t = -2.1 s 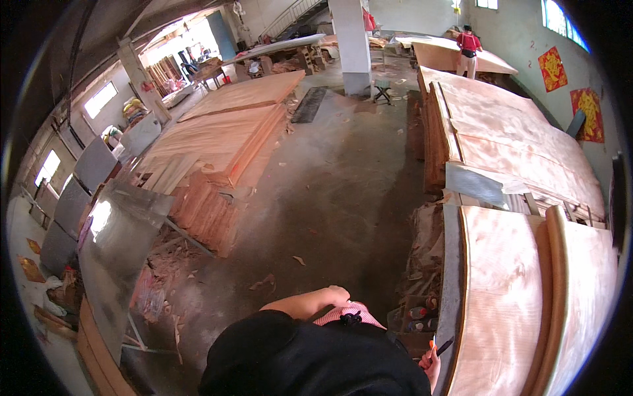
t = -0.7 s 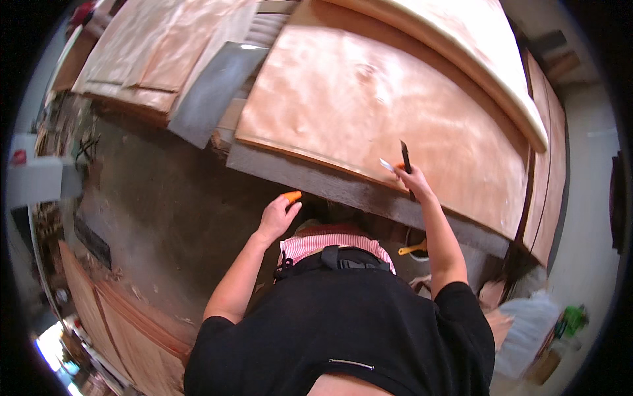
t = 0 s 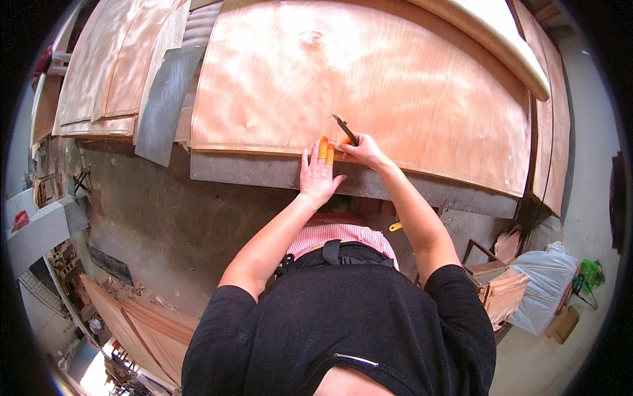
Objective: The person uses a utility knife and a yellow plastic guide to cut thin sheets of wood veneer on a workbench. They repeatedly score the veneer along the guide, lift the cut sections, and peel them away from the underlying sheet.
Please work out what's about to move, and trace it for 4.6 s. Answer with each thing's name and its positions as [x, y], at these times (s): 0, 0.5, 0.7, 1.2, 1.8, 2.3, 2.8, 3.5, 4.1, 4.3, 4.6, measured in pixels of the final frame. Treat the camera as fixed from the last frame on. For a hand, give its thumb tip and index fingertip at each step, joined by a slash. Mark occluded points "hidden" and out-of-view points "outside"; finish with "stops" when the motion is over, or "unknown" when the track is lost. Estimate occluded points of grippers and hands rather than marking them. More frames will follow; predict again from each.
black utility knife: [347, 132] [378, 102] [372, 92] [346, 81] [348, 84] [418, 121] [432, 227] [431, 275] [452, 285] [475, 267] [507, 234]
short white tape strip: [334, 147] [373, 112] [358, 97] [336, 93] [338, 93] [351, 97] stops
left hand: [345, 176]/[330, 144] [342, 176]/[332, 145] [336, 148]/[321, 122] [337, 139]/[321, 112] [346, 127]/[331, 99] [364, 124]/[351, 95] [337, 148]/[328, 117] [383, 247]/[378, 227] [471, 222]/[477, 206] [493, 201]/[504, 183] [498, 192]/[508, 172]
right hand: [340, 147]/[344, 148] [377, 113]/[378, 115] [370, 102]/[366, 99] [341, 94]/[353, 94] [344, 96]/[357, 96] [403, 127]/[407, 132] [423, 227]/[418, 225] [425, 278]/[425, 274] [451, 282]/[449, 278] [471, 269]/[469, 265] [504, 234]/[501, 230]

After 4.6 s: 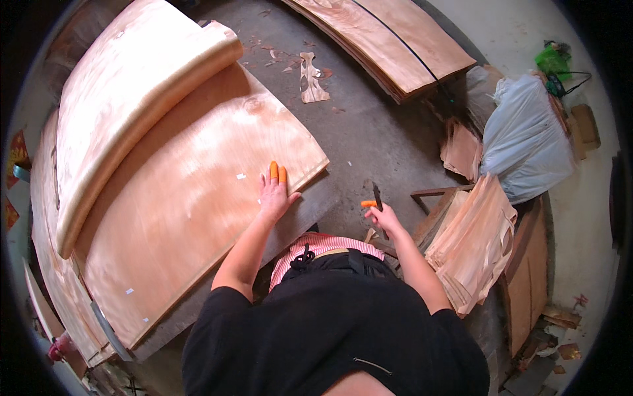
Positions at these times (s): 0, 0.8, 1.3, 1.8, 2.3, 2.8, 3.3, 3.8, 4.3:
black utility knife: [378, 199] [367, 30] [426, 46] [482, 62] [394, 47] [306, 73] [244, 61] [220, 65] [263, 34]
thin wood veneer sheet: [129, 109] [129, 109] [129, 109] [129, 109] [129, 109] [129, 109] [129, 109] [136, 125] [148, 124]
left hand: [298, 193]/[283, 166] [313, 146]/[339, 145] [399, 136]/[433, 149] [355, 106]/[406, 104] [397, 143]/[426, 151] [369, 138]/[397, 151] [265, 148]/[282, 139] [269, 194]/[278, 182] [266, 189]/[275, 182]
right hand: [371, 207]/[366, 205] [351, 21]/[342, 28] [415, 26]/[402, 28] [475, 39]/[458, 46] [377, 36]/[368, 50] [294, 76]/[289, 77] [241, 66]/[241, 61] [229, 64]/[224, 57] [256, 39]/[250, 39]

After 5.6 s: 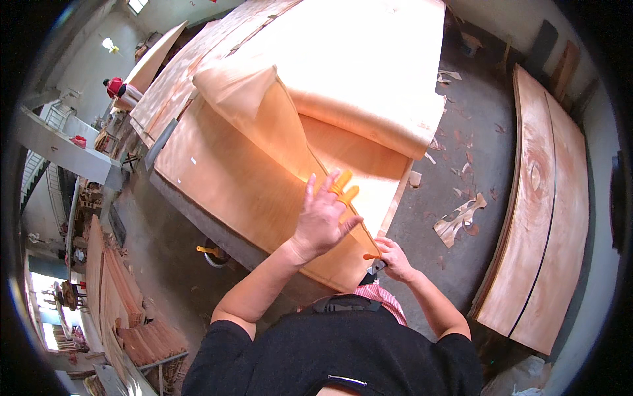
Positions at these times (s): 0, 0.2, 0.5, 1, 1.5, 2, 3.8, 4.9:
black utility knife: [377, 266] [380, 271] [441, 190] outside hidden hidden [244, 204] [259, 191]
long white tape strip: [386, 13] [386, 13] [386, 13] [386, 13] outside hidden [270, 235] [261, 193]
thin wood veneer sheet: [282, 139] [300, 176] [303, 185] [278, 176] stops
left hand: [357, 220]/[346, 190] [345, 245]/[331, 223] [324, 278]/[308, 273] [295, 293]/[288, 288] [285, 322]/[280, 323] [291, 311]/[283, 312] [230, 218]/[224, 208] [226, 221]/[227, 212]
right hand: [378, 263]/[369, 254] [388, 265]/[377, 260] [435, 188]/[427, 179] outside outside unknown

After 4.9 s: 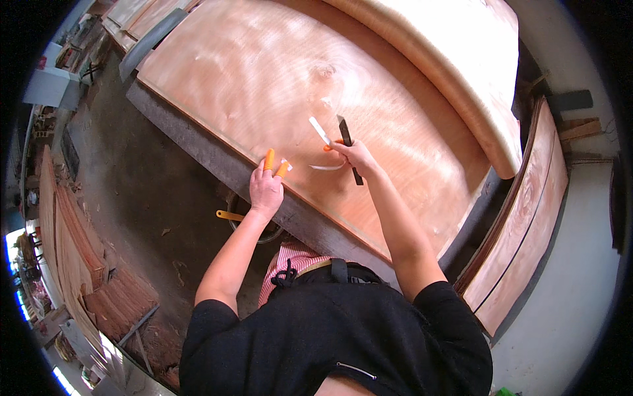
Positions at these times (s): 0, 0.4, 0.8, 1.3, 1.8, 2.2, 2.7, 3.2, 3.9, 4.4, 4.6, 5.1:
black utility knife: [350, 150] [350, 154] [345, 137] [414, 202] [388, 250] [331, 282] [314, 295] [252, 224] [248, 126] [263, 111] [279, 76] [289, 78]
long white tape strip: [325, 142] [330, 155] [333, 147] [405, 190] [376, 230] [310, 259] [313, 269] [233, 214] [238, 142] [257, 122] [266, 76] [276, 89]
left hand: [278, 179]/[281, 165] [320, 161]/[315, 141] [324, 166]/[319, 140] [303, 157]/[284, 123] [288, 176]/[280, 158] [301, 270]/[305, 263] [259, 290]/[265, 282] [223, 212]/[231, 209] [226, 157]/[227, 126] [224, 160]/[228, 128] [226, 138]/[230, 117] [262, 100]/[266, 77]
right hand: [333, 146]/[332, 152] [332, 147]/[334, 155] [346, 150]/[348, 155] [413, 196]/[406, 198] [381, 241]/[375, 242] [317, 276]/[313, 273] [317, 280]/[309, 277] [234, 223]/[236, 226] [236, 136]/[237, 144] [262, 118]/[266, 124] [263, 78]/[264, 85] [278, 86]/[279, 92]

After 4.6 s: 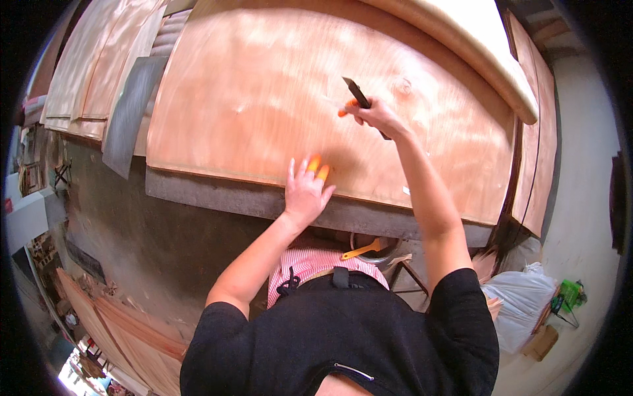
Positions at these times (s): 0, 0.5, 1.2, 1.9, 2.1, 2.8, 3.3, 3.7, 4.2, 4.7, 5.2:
black utility knife: [364, 104] [354, 97] [429, 156] [438, 274] [445, 287] [475, 272] [482, 258] [485, 247] [485, 245] [488, 244] [490, 243]
long white tape strip: [338, 105] [342, 111] [414, 143] [437, 262] [448, 277] [478, 259] [480, 246] [484, 233] [483, 231] [488, 230] [490, 230]
thin wood veneer sheet: [470, 35] [470, 35] [470, 35] [470, 35] [470, 35] [470, 35] [473, 41] [498, 60] [487, 79] [490, 84] [500, 129]
left hand: [333, 189]/[324, 165] [340, 130]/[331, 103] [322, 143]/[312, 117] [383, 287]/[384, 275] [401, 286]/[400, 274] [492, 167]/[497, 154] [504, 104]/[508, 81] [514, 131]/[510, 118] [505, 132]/[504, 113] [522, 114]/[520, 96] [500, 192]/[502, 173]
right hand: [346, 111]/[347, 117] [346, 108]/[347, 114] [419, 146]/[414, 151] [440, 267]/[434, 266] [449, 281]/[444, 279] [478, 265]/[475, 264] [482, 251]/[479, 250] [486, 238]/[483, 237] [485, 236]/[483, 236] [489, 235]/[487, 236] [491, 234]/[488, 235]

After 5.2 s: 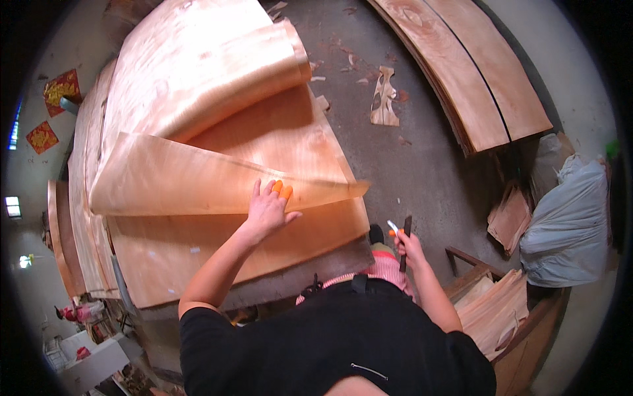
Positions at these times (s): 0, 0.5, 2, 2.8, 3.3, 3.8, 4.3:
black utility knife: [405, 244] [413, 227] [355, 179] [358, 238] [364, 274] [357, 283] [320, 304]
long white tape strip: [394, 228] [397, 218] hidden [341, 236] [348, 277] [343, 287] [308, 305]
thin wood veneer sheet: [218, 173] [242, 210] [242, 234] [196, 249] [209, 241] stops
left hand: [297, 213]/[287, 189] [333, 249]/[318, 234] [363, 241]/[340, 226] [256, 267]/[243, 259] [275, 298]/[252, 290] [322, 349]/[283, 342] [276, 362]/[256, 354]
right hand: [399, 232]/[396, 236] [402, 220]/[399, 224] [360, 188]/[363, 188] [347, 236]/[348, 238] [353, 277]/[354, 277] [346, 286]/[346, 288] [309, 303]/[312, 306]

